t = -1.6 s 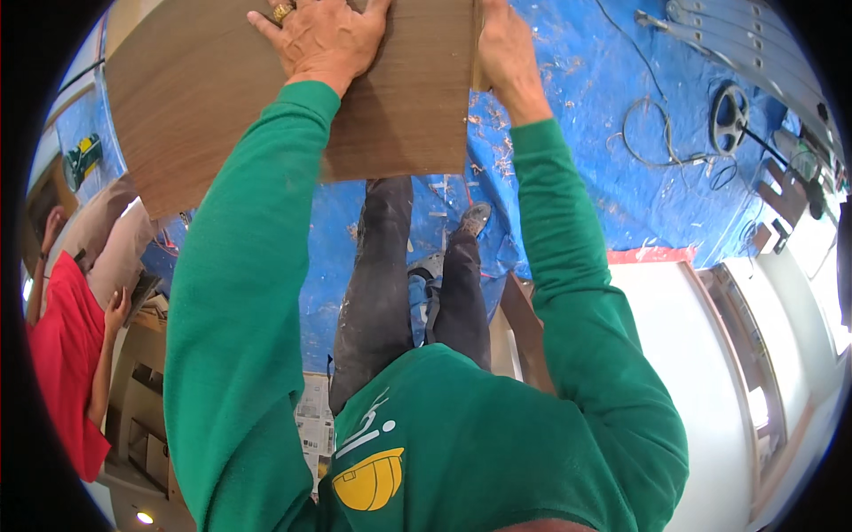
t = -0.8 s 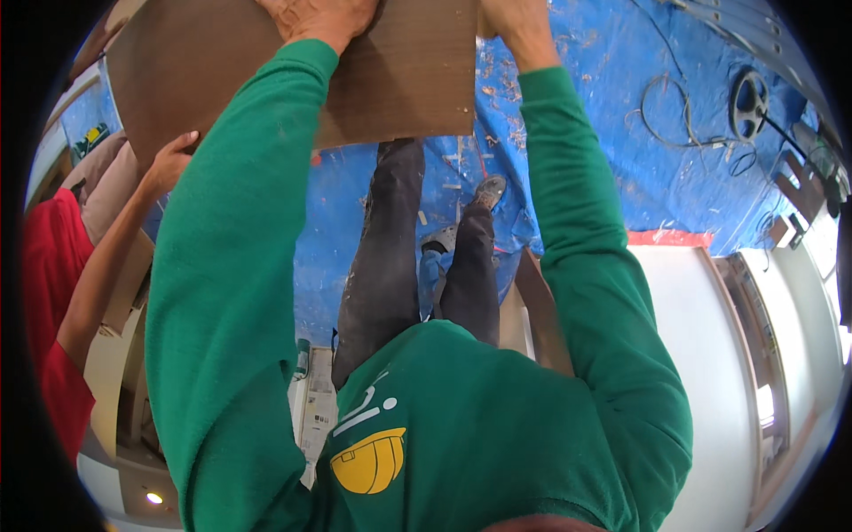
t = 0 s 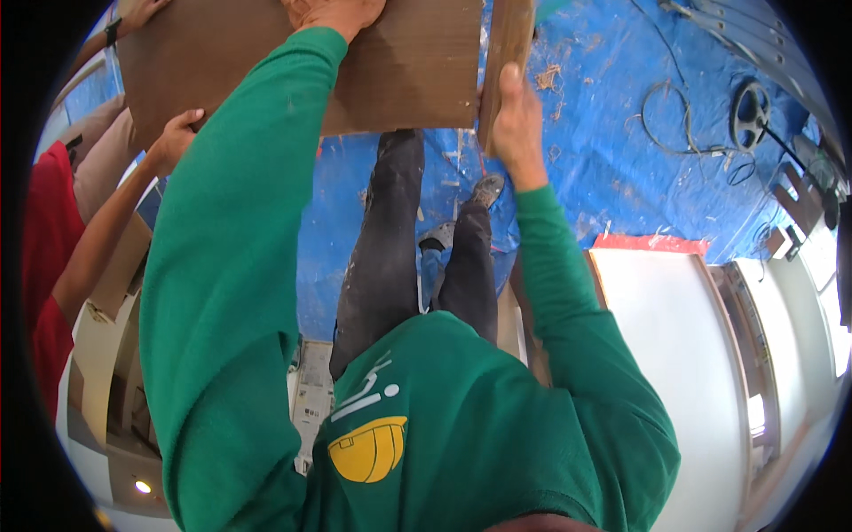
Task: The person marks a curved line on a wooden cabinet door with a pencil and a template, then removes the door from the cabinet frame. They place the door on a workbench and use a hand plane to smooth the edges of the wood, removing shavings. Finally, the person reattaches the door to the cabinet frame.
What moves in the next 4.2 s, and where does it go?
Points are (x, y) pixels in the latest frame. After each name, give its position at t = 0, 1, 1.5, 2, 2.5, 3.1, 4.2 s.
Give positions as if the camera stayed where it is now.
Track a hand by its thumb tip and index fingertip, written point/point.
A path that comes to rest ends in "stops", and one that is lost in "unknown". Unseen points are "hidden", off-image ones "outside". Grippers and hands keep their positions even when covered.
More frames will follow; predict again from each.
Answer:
wooden hand plane: (506, 64) (522, 269) (587, 191) (582, 181) (501, 120) (483, 119) outside
right hand: (506, 71)/(490, 84) (540, 251)/(566, 226) (599, 293)/(556, 218) (591, 242)/(548, 178) (525, 172)/(497, 136) (504, 164)/(483, 128) (508, 40)/(485, 11)

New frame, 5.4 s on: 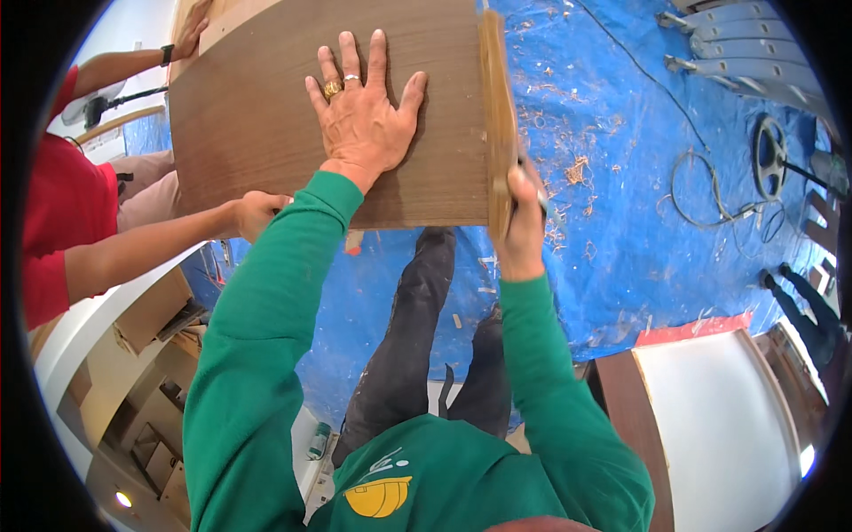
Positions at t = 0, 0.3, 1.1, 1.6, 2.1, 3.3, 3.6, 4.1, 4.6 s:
wooden hand plane: (499, 126) (491, 60) (499, 201) (490, 67) outside (611, 299) (599, 297) (512, 9) (513, 79)
left hand: (421, 80)/(379, 34) (418, 76)/(377, 30) (411, 65)/(370, 21) (417, 86)/(376, 38) (426, 86)/(385, 38) (514, 314)/(527, 248) (493, 209)/(519, 158) (427, 63)/(386, 23) (425, 55)/(384, 12)
right hand: (520, 173)/(505, 136) outside (516, 249)/(504, 209) (511, 103)/(501, 78) outside (593, 313)/(584, 293) (616, 307)/(580, 292) (514, 6)/(510, 42) outside/(496, 9)

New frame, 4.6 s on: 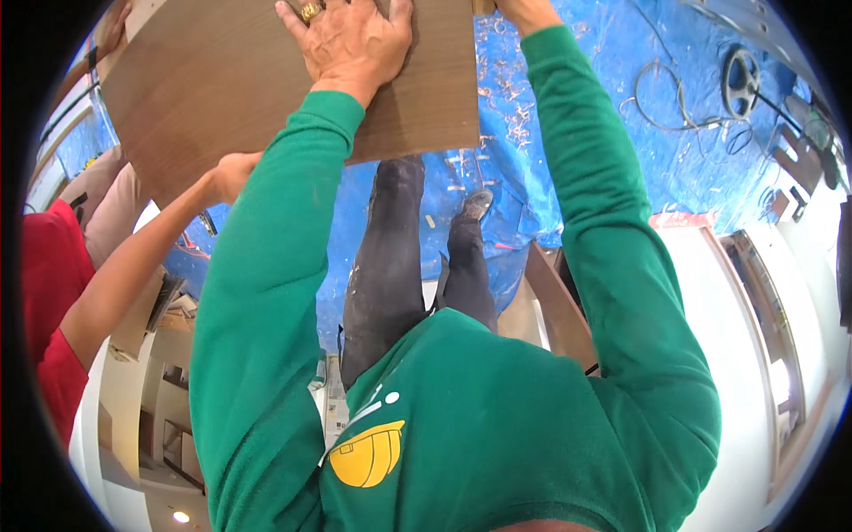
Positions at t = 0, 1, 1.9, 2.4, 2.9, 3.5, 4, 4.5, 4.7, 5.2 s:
wooden hand plane: (485, 7) (510, 194) (521, 227) (518, 223) (491, 154) (491, 133) (489, 99) outside (475, 18) (482, 51)
left hand: outside outside (527, 284)/(513, 255) (520, 295)/(500, 252) outside outside outside outside outside outside
right hand: outside (523, 204)/(495, 210) (569, 305)/(566, 283) (528, 248)/(523, 211) (504, 144)/(496, 110) (497, 125)/(498, 93) (493, 82)/(497, 57) outside outside (483, 4)/outside

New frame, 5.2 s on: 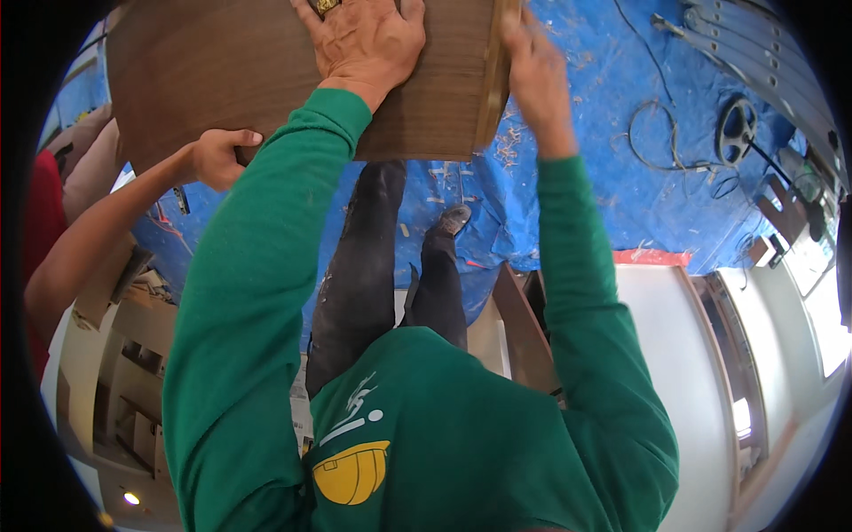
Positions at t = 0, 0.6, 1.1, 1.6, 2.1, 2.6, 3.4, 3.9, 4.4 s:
wooden hand plane: (497, 66) (495, 68) (483, 149) outside (507, 267) (522, 313) (585, 163) outside (486, 59)
left hand: outside outside outside outside (470, 252)/(526, 254) (498, 300)/(516, 282) (549, 195)/(535, 112) (457, 30)/outside (448, 20)/outside
right hand: (510, 20)/(521, 2) (503, 44)/(515, 22) (489, 128)/(503, 95) outside (536, 242)/(506, 230) (526, 297)/(503, 287) (531, 179)/(539, 166) outside (487, 45)/(486, 55)

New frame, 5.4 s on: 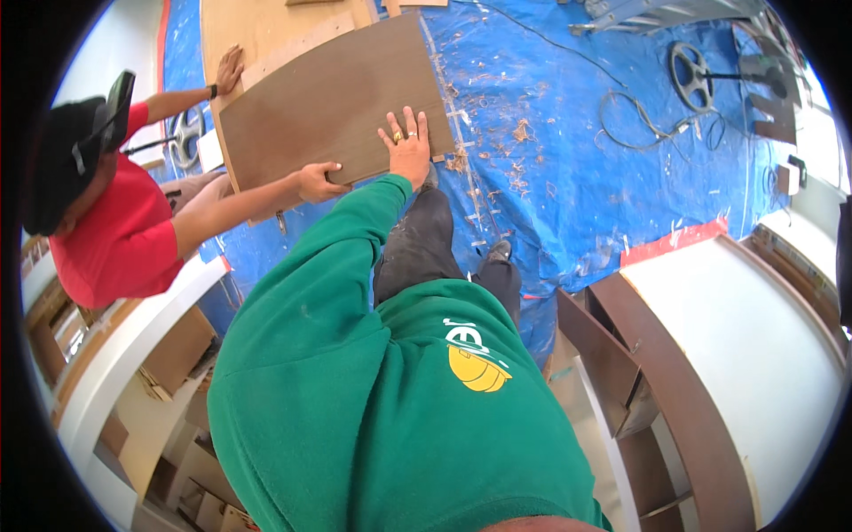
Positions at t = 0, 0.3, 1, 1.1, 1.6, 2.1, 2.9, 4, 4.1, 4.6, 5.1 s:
wooden hand plane: hidden hidden (557, 311) (545, 310) (547, 309) (543, 304) (542, 304) (461, 54) (455, 42) (447, 2) (498, 19)
brown wooden cabinet door: (333, 109) (333, 109) (287, 96) (285, 96) (275, 87) (277, 86) (285, 85) (270, 108) (266, 102) (268, 55) (285, 48)
left hand: (419, 147)/(421, 113) (418, 150)/(420, 112) (368, 105)/(388, 54) (364, 102)/(388, 52) (345, 79)/(380, 36) (346, 77)/(382, 34) (351, 76)/(384, 37) (362, 111)/(384, 86) (350, 101)/(380, 74) (314, 31)/(298, 7) (289, 23)/(252, 24)
right hand: (545, 373)/(538, 390) (531, 356)/(533, 375) (556, 312)/(547, 334) (543, 313)/(538, 335) (546, 310)/(541, 335) (543, 305)/(541, 327) (539, 305)/(540, 327) (435, 108)/(440, 57) (430, 97)/(431, 46) (416, 33)/(414, 6) (466, 46)/(477, 41)

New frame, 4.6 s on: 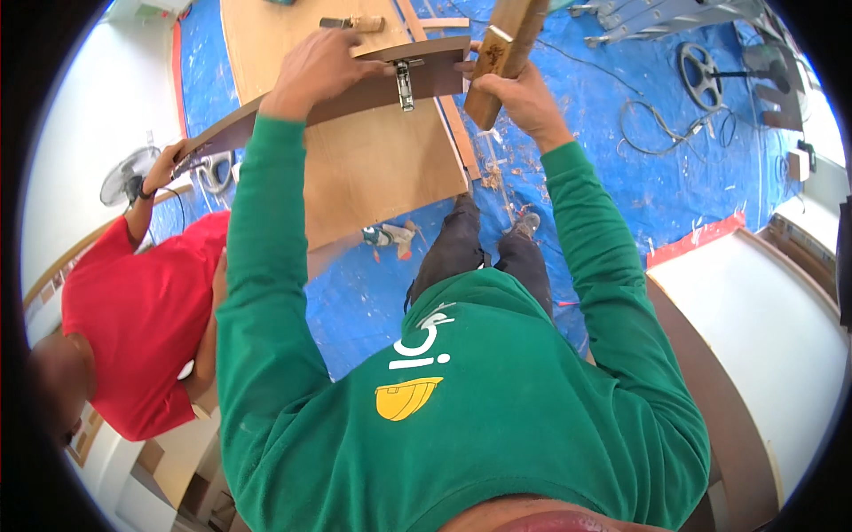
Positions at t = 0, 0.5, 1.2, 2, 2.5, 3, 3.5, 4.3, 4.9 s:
wooden hand plane: (506, 51) (539, 58) (485, 76) (492, 81) (514, 154) (500, 155) (500, 162) (487, 168) (508, 147)
brown wooden cabinet door: (326, 90) (336, 79) (344, 110) (340, 99) (384, 153) (393, 155) (386, 150) (366, 166) (377, 149)
left hand: (385, 73)/(360, 46) (351, 61)/(310, 59) (322, 103)/(312, 88) (306, 91)/(261, 99) (338, 117)/(310, 129) (345, 115)/(323, 120) (342, 200)/(346, 219) (355, 212)/(368, 221) (384, 141)/(350, 148)
right hand: (482, 80)/(474, 51) (515, 85)/(521, 78) (474, 99)/(476, 88) (475, 99)/(480, 95) (494, 170)/(509, 175) (482, 168)/(499, 178) (484, 179)/(502, 182) (473, 183)/(492, 188) (498, 163)/(517, 165)

